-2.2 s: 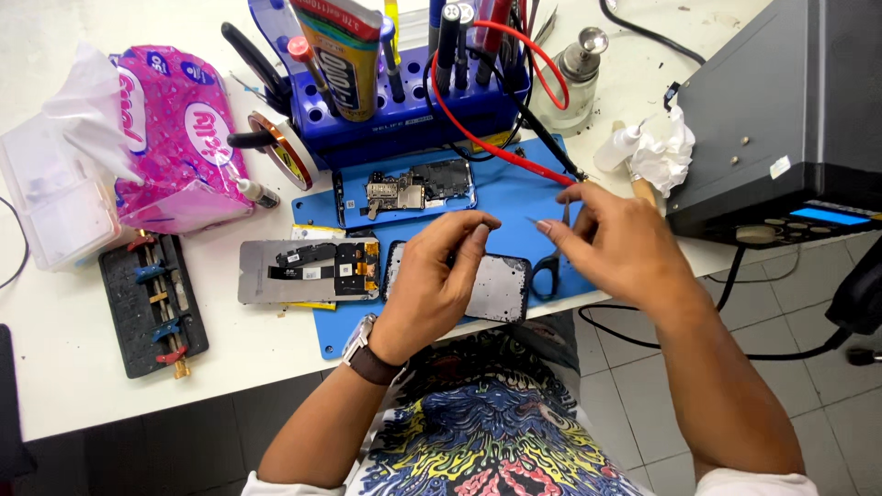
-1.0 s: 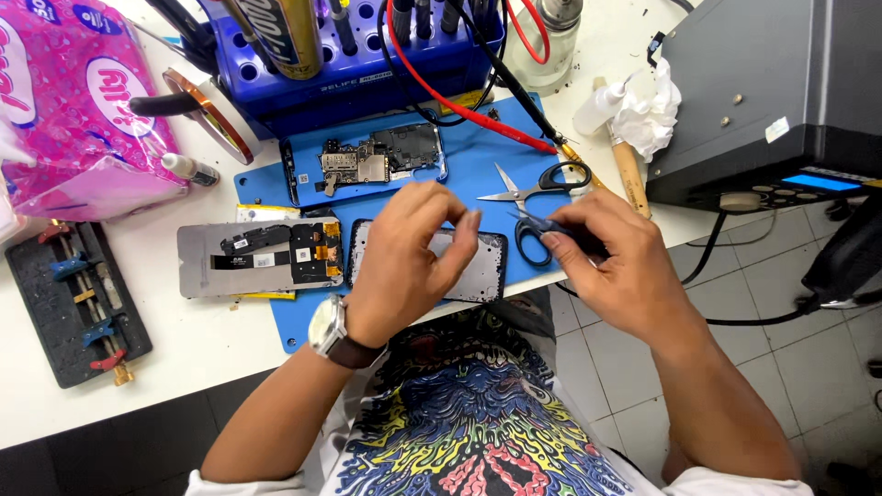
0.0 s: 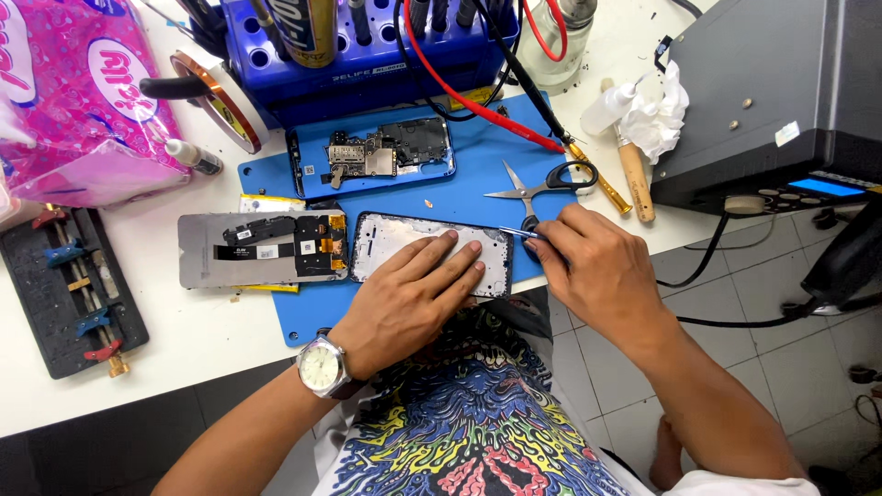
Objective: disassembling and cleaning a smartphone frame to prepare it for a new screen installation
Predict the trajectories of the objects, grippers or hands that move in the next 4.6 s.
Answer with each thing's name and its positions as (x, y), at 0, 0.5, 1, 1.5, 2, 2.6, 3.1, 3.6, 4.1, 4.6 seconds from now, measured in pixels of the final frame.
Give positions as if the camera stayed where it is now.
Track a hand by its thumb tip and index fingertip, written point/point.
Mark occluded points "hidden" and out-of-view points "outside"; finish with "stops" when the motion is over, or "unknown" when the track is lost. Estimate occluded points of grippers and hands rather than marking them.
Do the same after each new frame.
thin blue metal-tipped scraping tool: (526, 234) (512, 234) (498, 231) (495, 229) (465, 225) (444, 220) (446, 218) (422, 216) (398, 213) (399, 213)
left hand: (475, 297)/(484, 267) (475, 297)/(480, 266) (477, 299)/(480, 268) (476, 291)/(476, 262) (469, 287)/(474, 262) (465, 288)/(471, 268) (457, 282)/(461, 272) (460, 284)/(460, 283) stops
right hand: (536, 239)/(539, 233) (520, 236)/(522, 230) (506, 232)/(507, 228) (500, 228)/(504, 226) (476, 227)/(478, 224) (455, 226)/(458, 224) (448, 221)/(451, 221) (429, 219)/(433, 217) (407, 216)/(413, 214) (404, 216)/(410, 214)

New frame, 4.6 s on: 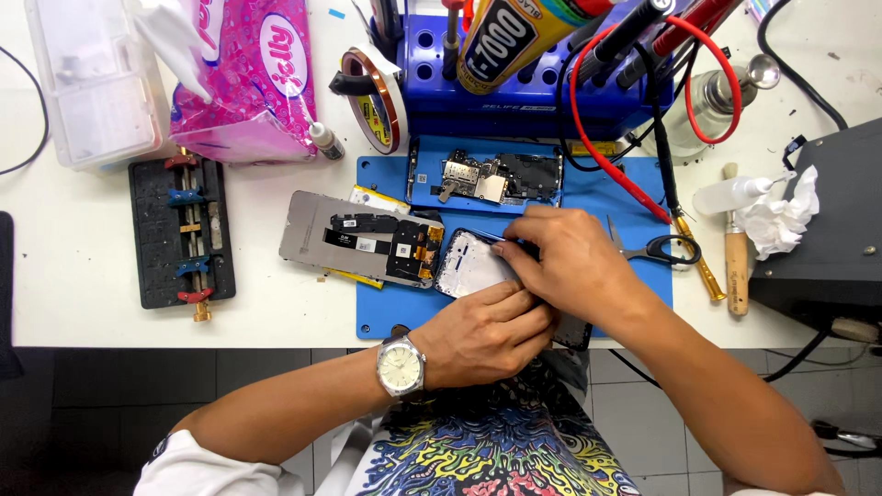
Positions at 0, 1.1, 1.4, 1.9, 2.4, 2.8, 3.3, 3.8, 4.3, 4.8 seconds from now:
black phone frame with silver inner plate: (511, 285) (510, 288) (507, 292) (542, 323) (520, 307) (511, 304) (500, 302) stops
thin blue metal-tipped scraping tool: (496, 241) (496, 236) (487, 231) (561, 246) (570, 242) (580, 245) (579, 253) stops
left hand: (543, 331)/(539, 330) (548, 334)/(552, 322) (544, 336)/(556, 317) (557, 381)/(575, 364) (510, 342)/(533, 325) (457, 343)/(526, 319) (453, 335)/(519, 324) (529, 362)/(532, 300) (526, 341)/(530, 292) (526, 341)/(531, 292)
right hand: (502, 245)/(506, 244) (505, 244)/(501, 232) (501, 238)/(501, 235) (557, 248)/(549, 238) (570, 256)/(561, 238) (582, 253)/(579, 242) (587, 256)/(580, 249) (587, 247)/(584, 252) (573, 260)/(575, 245) (579, 260)/(578, 255)

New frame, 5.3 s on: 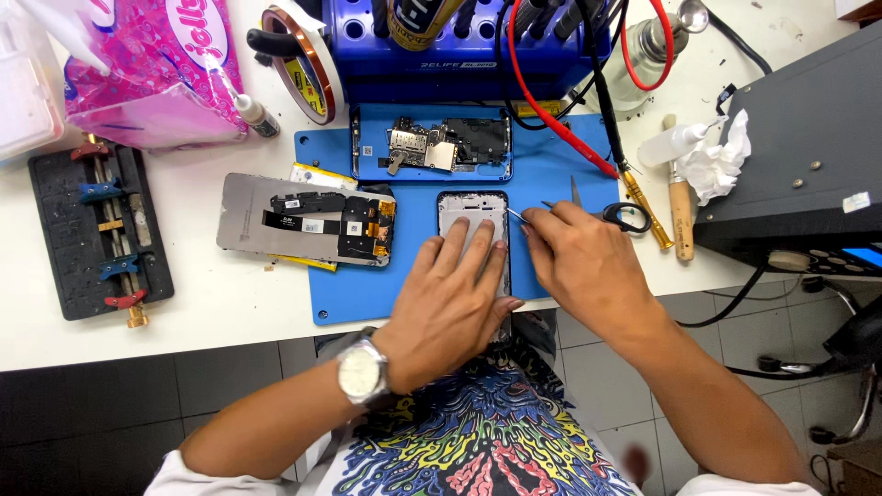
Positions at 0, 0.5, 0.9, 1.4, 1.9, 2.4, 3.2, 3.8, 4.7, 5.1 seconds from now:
black phone frame with silver inner plate: (474, 267) (495, 271) (506, 273) (523, 275) stops
thin blue metal-tipped scraping tool: (524, 219) (523, 217) (523, 215) (534, 225) (524, 218) (521, 213) (518, 207) (519, 213) (524, 197) (517, 191)
left hand: (512, 294)/(492, 243) (501, 345)/(503, 275) (493, 357)/(518, 284) (550, 359)/(527, 281) (546, 350)/(525, 285) (544, 352)/(524, 285) stops
right hand: (528, 227)/(523, 219) (528, 226)/(527, 216) (528, 224)/(527, 215) (537, 231)/(535, 221) (528, 224)/(529, 225) (528, 221)/(529, 224) (523, 215)/(518, 215) (526, 219)/(520, 219) (509, 201)/(506, 195) (513, 196)/(511, 190)

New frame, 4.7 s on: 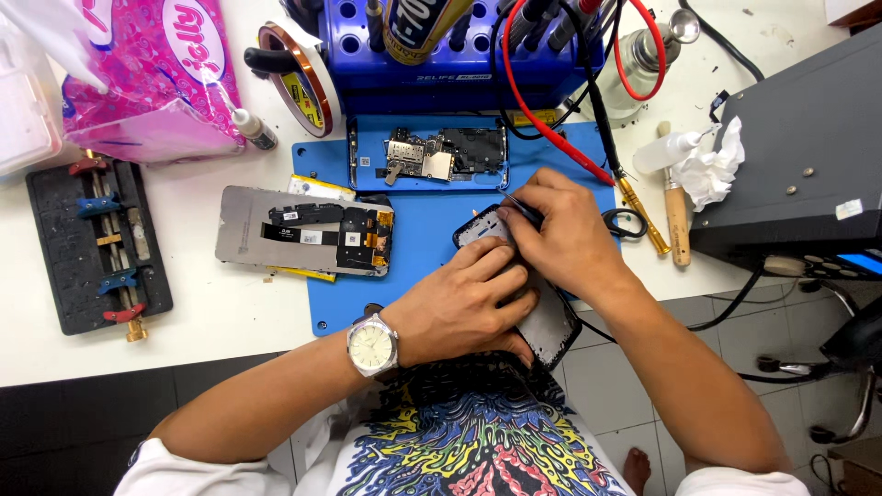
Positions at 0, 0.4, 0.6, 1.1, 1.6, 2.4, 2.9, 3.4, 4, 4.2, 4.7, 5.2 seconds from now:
black phone frame with silver inner plate: (517, 287) (516, 287) (509, 287) (507, 296) (507, 296) (507, 296) (507, 296) (507, 296) (493, 288) stops
thin blue metal-tipped scraping tool: (521, 208) (513, 203) (533, 194) (545, 220) (562, 259) (576, 246) (612, 295) (584, 230) (526, 218) (518, 215) stops
left hand: (537, 360)/(530, 292) (537, 360)/(527, 293) (519, 365)/(522, 293) (512, 294)/(513, 251) (542, 264)/(532, 266) (546, 253)/(552, 247) (502, 214)/(510, 212) (560, 231)/(555, 211) (489, 393)/(536, 301) (489, 384)/(529, 308) (492, 389)/(525, 302) (489, 388)/(524, 301)
right hand: (506, 212)/(502, 207) (510, 207)/(507, 201) (527, 201)/(525, 200) (556, 221)/(545, 213) (578, 256)/(566, 249) (591, 250)/(589, 239) (627, 294)/(635, 281) (606, 232)/(595, 225) (535, 230)/(527, 216) (523, 226)/(520, 212) (528, 235)/(524, 217) (529, 233)/(524, 213)

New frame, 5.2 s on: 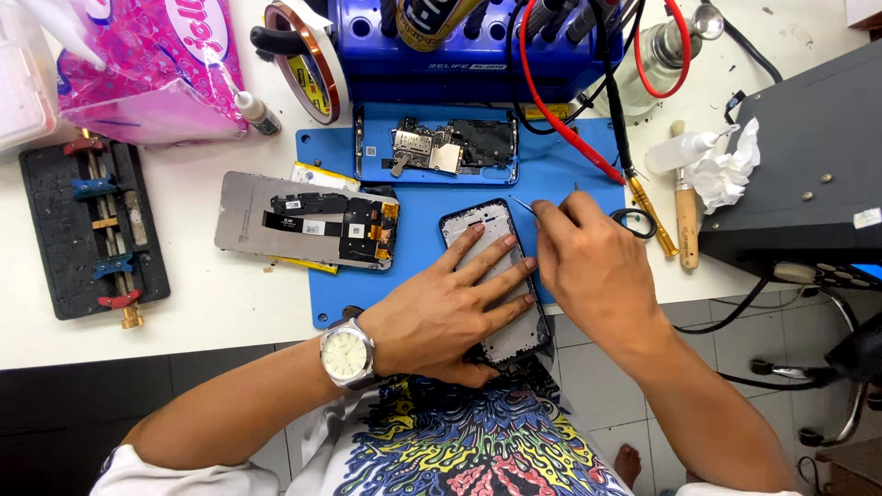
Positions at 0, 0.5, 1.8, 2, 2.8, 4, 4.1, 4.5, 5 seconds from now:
black phone frame with silver inner plate: (496, 281) (495, 280) (495, 279) (487, 278) (464, 273) (450, 261) (450, 262) (447, 260) (440, 263)
thin blue metal-tipped scraping tool: (528, 208) (522, 210) (516, 198) (527, 198) (512, 198) (531, 218) (533, 222) (532, 230) (529, 230)
left hand: (491, 385)/(530, 299) (494, 386)/(533, 295) (492, 383)/(534, 299) (473, 388)/(522, 305) (462, 377)/(507, 301) (472, 316)/(496, 263) stops
right hand: (538, 229)/(534, 209) (535, 230)/(532, 212) (546, 197)/(520, 191) (525, 207)/(521, 186) (523, 203)/(520, 200) (541, 227)/(531, 217) (542, 229)/(535, 217) (539, 246)/(543, 238) (543, 248)/(550, 249)

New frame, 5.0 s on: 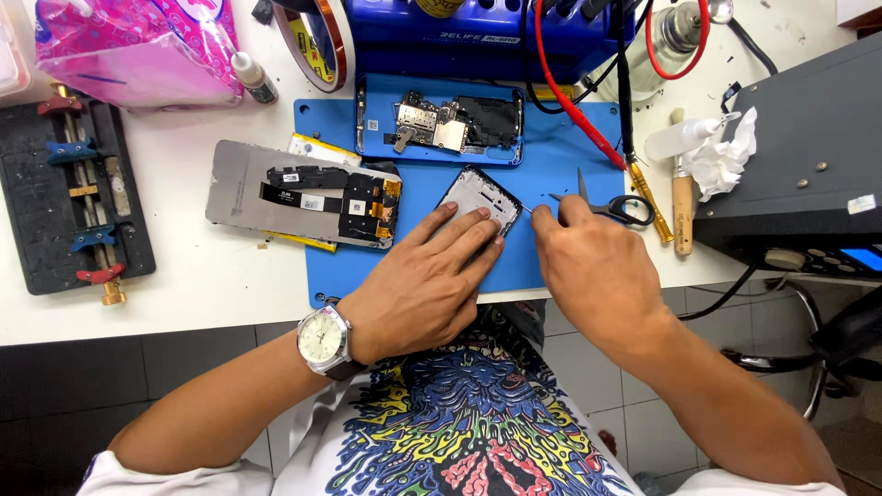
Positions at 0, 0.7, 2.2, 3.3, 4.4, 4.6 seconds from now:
thin blue metal-tipped scraping tool: (531, 212) (529, 205) (525, 209) (528, 209) (517, 200) (508, 196)
right hand: (544, 230)/(551, 231) (536, 220)/(534, 207) (536, 223)/(538, 225) (535, 223)/(534, 218) (525, 212)/(533, 218) (518, 210)/(523, 211)

